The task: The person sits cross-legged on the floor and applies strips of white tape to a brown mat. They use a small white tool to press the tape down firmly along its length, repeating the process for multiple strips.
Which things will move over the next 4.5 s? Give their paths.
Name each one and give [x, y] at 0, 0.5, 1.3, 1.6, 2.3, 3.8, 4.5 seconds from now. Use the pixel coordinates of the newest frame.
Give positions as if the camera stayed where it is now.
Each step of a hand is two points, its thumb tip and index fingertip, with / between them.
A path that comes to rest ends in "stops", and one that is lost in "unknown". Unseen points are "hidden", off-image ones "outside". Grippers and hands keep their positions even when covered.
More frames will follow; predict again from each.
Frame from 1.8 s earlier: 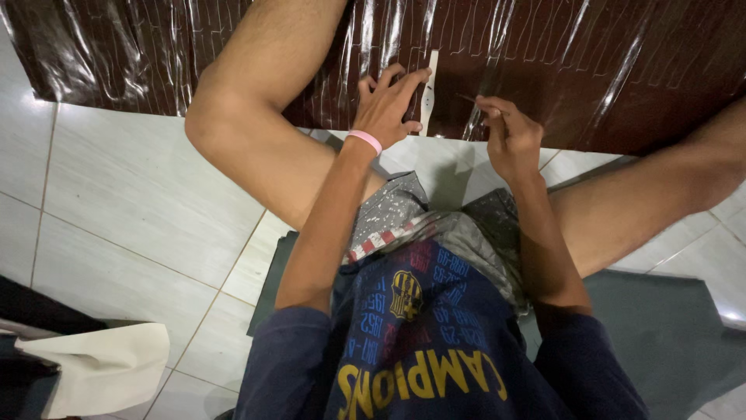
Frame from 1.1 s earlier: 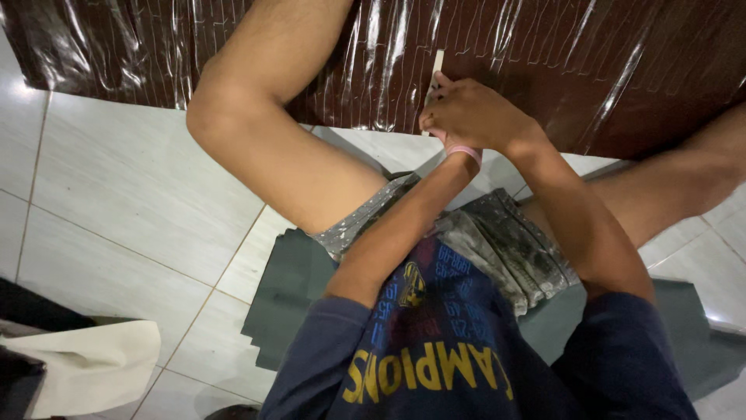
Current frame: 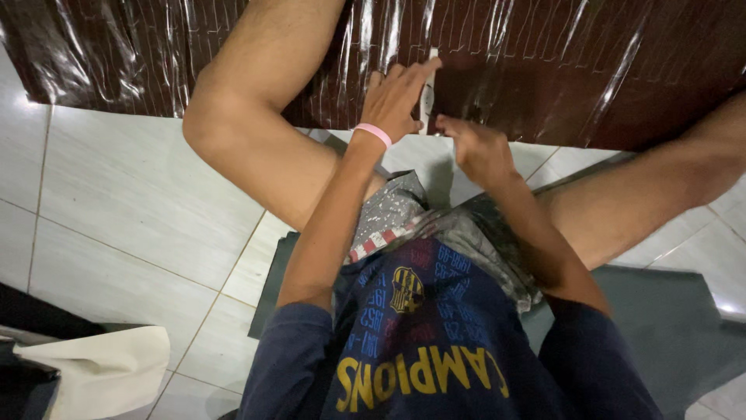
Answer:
white strip template: [428, 93] [428, 93] [448, 93] stops
thin marking pen: [436, 121] [438, 104] [484, 101] [482, 105] hidden [451, 111] [454, 91]
left hand: [418, 127]/[436, 61] [417, 129]/[429, 60] [433, 134]/[446, 68] [433, 135]/[445, 70] [468, 104]/[463, 76] [430, 129]/[440, 76] [433, 131]/[441, 76]
right hand: [457, 135]/[447, 126] [458, 116]/[447, 105] [501, 110]/[494, 102] [498, 112]/[492, 105] [470, 95]/[460, 92] [467, 125]/[460, 114] [471, 103]/[464, 94]

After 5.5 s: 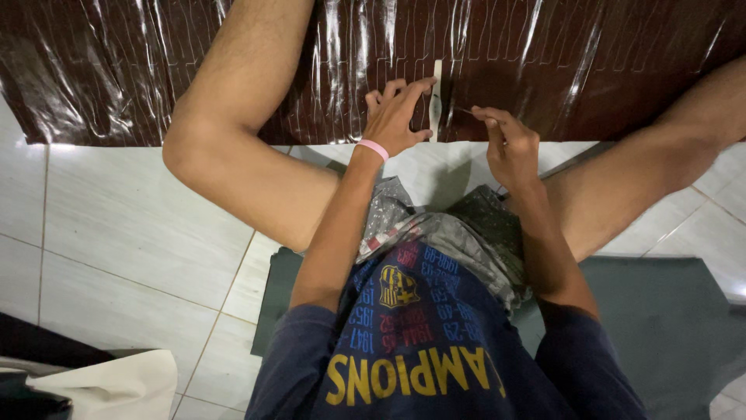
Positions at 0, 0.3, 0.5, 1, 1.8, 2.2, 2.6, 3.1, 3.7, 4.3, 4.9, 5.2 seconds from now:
white strip template: [436, 103] [438, 99] [437, 96] [437, 96] [437, 96] [437, 96] [437, 96] [437, 96] [468, 110] [435, 114] [418, 101] [426, 98]
thin marking pen: [467, 111] [470, 109] [478, 75] [463, 104] [443, 145] [447, 116] [448, 100] hidden hidden hidden hidden hidden
glossy brown mat: [462, 57] [462, 57] [462, 57] [462, 57] [462, 57] [462, 57] [462, 57] [462, 57] [454, 56] [422, 69] [404, 65] [404, 65]
left hand: [430, 140]/[434, 81] [432, 138]/[435, 79] [449, 109]/[444, 89] [465, 136]/[470, 101] [427, 136]/[432, 106] [430, 133]/[435, 80] [430, 134]/[432, 79] [423, 120]/[432, 86] [143, 135]/[151, 145] [91, 114]/[96, 122] [52, 117]/[13, 138] [401, 119]/[389, 73]
right hand: [488, 116]/[482, 109] [491, 116]/[485, 110] [492, 91]/[480, 85] [462, 133]/[448, 128] [457, 156]/[446, 149] [464, 124]/[454, 115] [465, 112]/[456, 101] [468, 107]/[469, 98] [466, 108]/[467, 105] [436, 121]/[443, 111] [430, 118]/[438, 106] [446, 110]/[449, 100]

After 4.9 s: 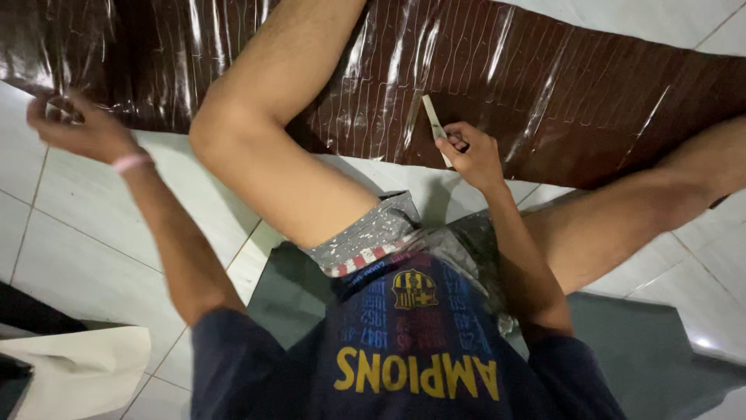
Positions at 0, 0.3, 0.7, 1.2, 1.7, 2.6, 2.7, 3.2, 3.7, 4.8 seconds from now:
white strip template: [437, 129] [446, 126] [491, 124] [428, 133] stops
left hand: [57, 79]/[9, 94] [411, 139]/[407, 94] [411, 144]/[418, 91] [411, 137]/[414, 100] [423, 163]/[428, 109] [428, 159]/[421, 102] [429, 159]/[421, 102] [419, 150]/[421, 114] [435, 165]/[445, 138] [428, 158]/[424, 122]
right hand: [437, 141]/[446, 131] [453, 137]/[457, 127] [493, 127]/[497, 125] [440, 145]/[451, 124] [437, 169]/[441, 133] [436, 166]/[437, 129] [437, 167]/[437, 131] [437, 165]/[440, 130] [436, 153]/[429, 146] [452, 120]/[441, 110]

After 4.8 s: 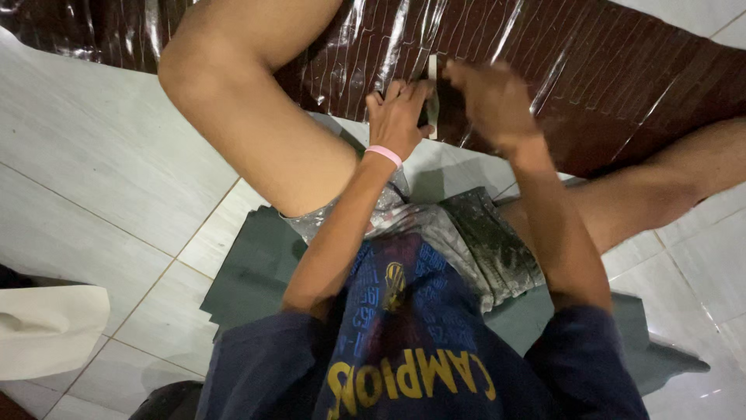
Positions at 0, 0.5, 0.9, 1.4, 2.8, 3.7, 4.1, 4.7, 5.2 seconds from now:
white strip template: [432, 98] [432, 98] [432, 98] [432, 98] [447, 97] stops
thin marking pen: hidden [443, 116] [444, 104] [447, 140] [484, 97] [490, 102] [484, 93] [473, 78] [462, 63]
left hand: [430, 130]/[429, 89] [427, 130]/[427, 80] [425, 129]/[425, 81] [428, 128]/[426, 81] [441, 132]/[441, 82] [442, 133]/[442, 85] [456, 128]/[469, 100] [492, 149]/[487, 132] [483, 102]/[459, 79]
right hand: [462, 88]/[451, 76] [459, 125]/[451, 115] [463, 118]/[450, 106] [468, 141]/[458, 134] [449, 141]/[458, 92] [450, 144]/[465, 89] [484, 95]/[472, 87] [465, 134]/[450, 131] [484, 61]/[470, 61]

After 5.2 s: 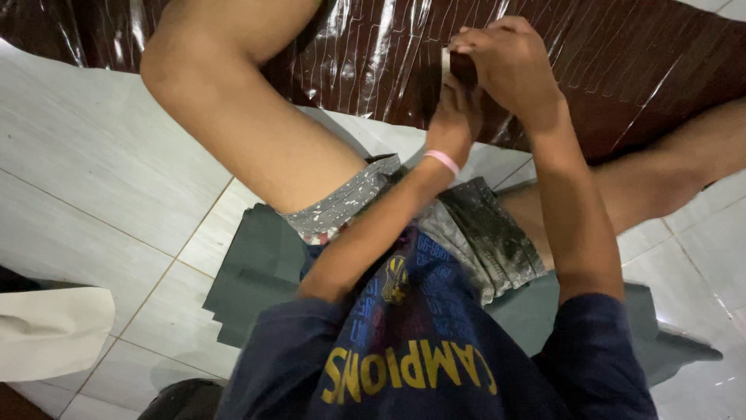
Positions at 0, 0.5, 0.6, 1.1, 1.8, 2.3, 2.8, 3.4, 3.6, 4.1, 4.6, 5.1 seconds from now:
white strip template: [446, 79] [446, 79] [446, 79] [446, 79] [446, 79] [446, 79] [446, 79] [459, 90] [464, 88] [468, 91] [473, 89] [489, 89]
thin marking pen: [453, 49] [461, 45] [462, 45] [465, 114] [458, 87] [460, 135] [465, 134] [500, 125] [512, 120] [541, 109] [543, 108] [523, 88]
left hand: [478, 89]/[453, 66] [442, 119]/[441, 88] [443, 120]/[442, 88] [442, 122]/[443, 60] [440, 121]/[435, 55] [442, 121]/[439, 59] [444, 123]/[439, 58] [455, 123]/[451, 65] [455, 123]/[458, 66] [456, 127]/[460, 69] [458, 127]/[462, 67] [468, 110]/[480, 80]
right hand: [475, 46]/[461, 46] [482, 50]/[473, 48] [484, 51]/[475, 51] [484, 125]/[474, 115] [476, 98]/[467, 86] [475, 146]/[471, 137] [482, 145]/[474, 137] [516, 121]/[511, 122] [485, 118]/[489, 97] [468, 140]/[472, 96] [469, 137]/[473, 95] [531, 67]/[523, 54]

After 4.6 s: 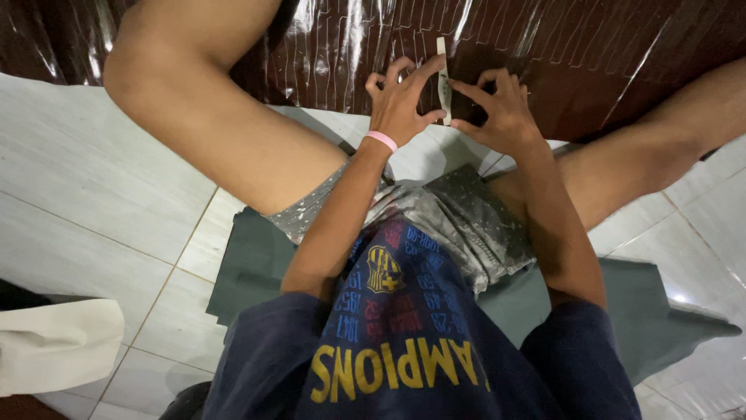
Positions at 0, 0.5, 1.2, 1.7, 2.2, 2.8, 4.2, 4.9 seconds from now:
white strip template: [444, 82] [453, 82] [453, 82] [453, 82] [453, 82] [453, 82] [453, 82] [485, 89]
thin marking pen: [528, 93] [504, 74] [477, 57] [457, 44] [459, 89] [462, 135] [464, 85] [554, 97]
left hand: [444, 119]/[442, 58] [454, 101]/[463, 69] [487, 141]/[487, 114] [473, 97]/[476, 73] [451, 119]/[450, 74] [448, 119]/[448, 70] [450, 120]/[443, 69] [465, 122]/[463, 70]
right hand: [456, 129]/[456, 86] [511, 53]/[501, 40] [458, 119]/[453, 115] [475, 39]/[468, 45] [485, 110]/[471, 97] [480, 146]/[471, 138] [486, 95]/[480, 88] [475, 131]/[478, 88]

